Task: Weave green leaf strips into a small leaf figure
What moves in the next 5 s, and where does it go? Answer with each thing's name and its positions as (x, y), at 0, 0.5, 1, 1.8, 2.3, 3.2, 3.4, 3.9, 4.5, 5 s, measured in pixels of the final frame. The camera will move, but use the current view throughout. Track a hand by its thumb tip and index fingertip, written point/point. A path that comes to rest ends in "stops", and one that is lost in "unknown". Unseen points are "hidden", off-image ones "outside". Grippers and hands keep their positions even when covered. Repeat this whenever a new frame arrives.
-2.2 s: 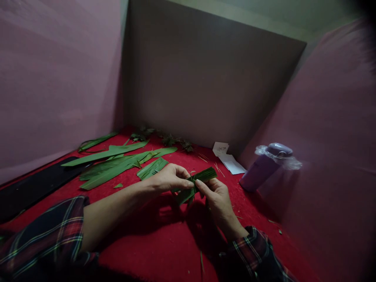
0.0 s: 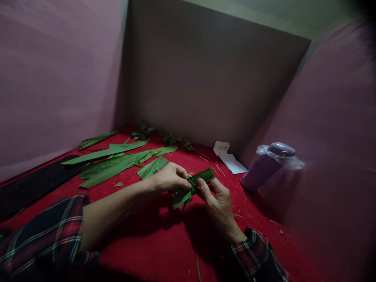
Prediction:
right hand: (199, 181)/(195, 183) (201, 181)/(196, 181) (200, 182)/(195, 180) (198, 183)/(194, 182) (199, 183)/(195, 183) (196, 188)/(191, 185) (194, 189)/(189, 184) (197, 190)/(191, 181) (198, 187)/(193, 184) (195, 183)/(194, 188)

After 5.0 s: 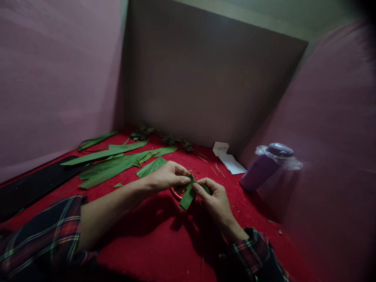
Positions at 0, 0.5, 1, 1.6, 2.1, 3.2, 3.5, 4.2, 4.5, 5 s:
woven green leaf figure: (190, 190) (190, 191) (191, 191) (189, 194) (188, 196) (189, 194) (189, 194) (189, 195) (188, 195) (188, 198)
left hand: (193, 181)/(192, 186) (194, 181)/(190, 186) (195, 180)/(190, 187) (195, 183)/(187, 191) (195, 185)/(187, 189) (195, 183)/(188, 188) (195, 185)/(188, 189) (194, 185)/(189, 188) (194, 185)/(188, 188) (193, 188)/(187, 192)
right hand: (193, 184)/(192, 188) (193, 183)/(194, 189) (196, 182)/(195, 189) (192, 183)/(193, 191) (193, 184)/(193, 192) (193, 182)/(193, 191) (194, 183)/(193, 191) (194, 186)/(193, 192) (194, 184)/(192, 192) (197, 186)/(190, 178)

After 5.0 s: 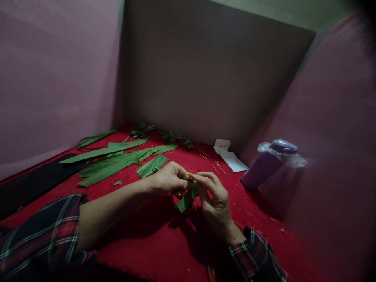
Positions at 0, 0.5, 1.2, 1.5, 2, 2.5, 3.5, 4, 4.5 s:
right hand: (198, 183)/(191, 175) (200, 182)/(193, 176) (199, 183)/(193, 180) (199, 183)/(193, 180) (193, 182)/(190, 187) (193, 184)/(192, 188) stops

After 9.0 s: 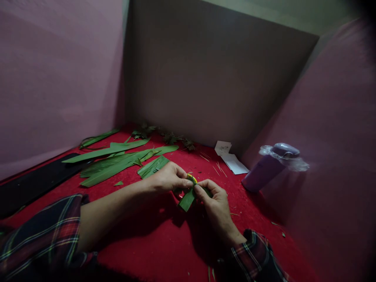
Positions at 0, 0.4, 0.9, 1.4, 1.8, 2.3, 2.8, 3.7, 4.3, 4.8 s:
woven green leaf figure: (190, 195) (190, 196) (190, 195) (190, 195) (190, 196) (190, 196) (191, 193) (191, 184) (190, 190) (190, 195)
left hand: (196, 184)/(190, 189) (195, 185)/(189, 190) (195, 184)/(189, 188) (194, 184)/(189, 188) (193, 186)/(190, 190) (197, 184)/(189, 188) (197, 182)/(191, 184) (194, 174)/(188, 178) (194, 178)/(185, 182) (195, 185)/(185, 187)
right hand: (195, 185)/(195, 190) (194, 186)/(194, 191) (195, 185)/(196, 190) (195, 185)/(196, 190) (196, 182)/(194, 187) (197, 182)/(194, 187) (198, 180)/(195, 186) (205, 188)/(203, 181) (207, 189)/(200, 188) (205, 187)/(202, 194)

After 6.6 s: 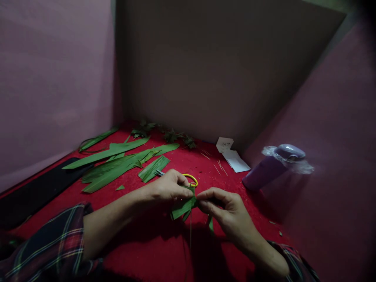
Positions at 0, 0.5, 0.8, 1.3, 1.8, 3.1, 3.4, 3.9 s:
right hand: (200, 201)/(195, 200) (200, 198)/(198, 192) (198, 200)/(196, 194) (207, 203)/(199, 207) (201, 203)/(198, 207) (196, 194)/(195, 190) (194, 198)/(194, 191) (197, 196)/(196, 187)

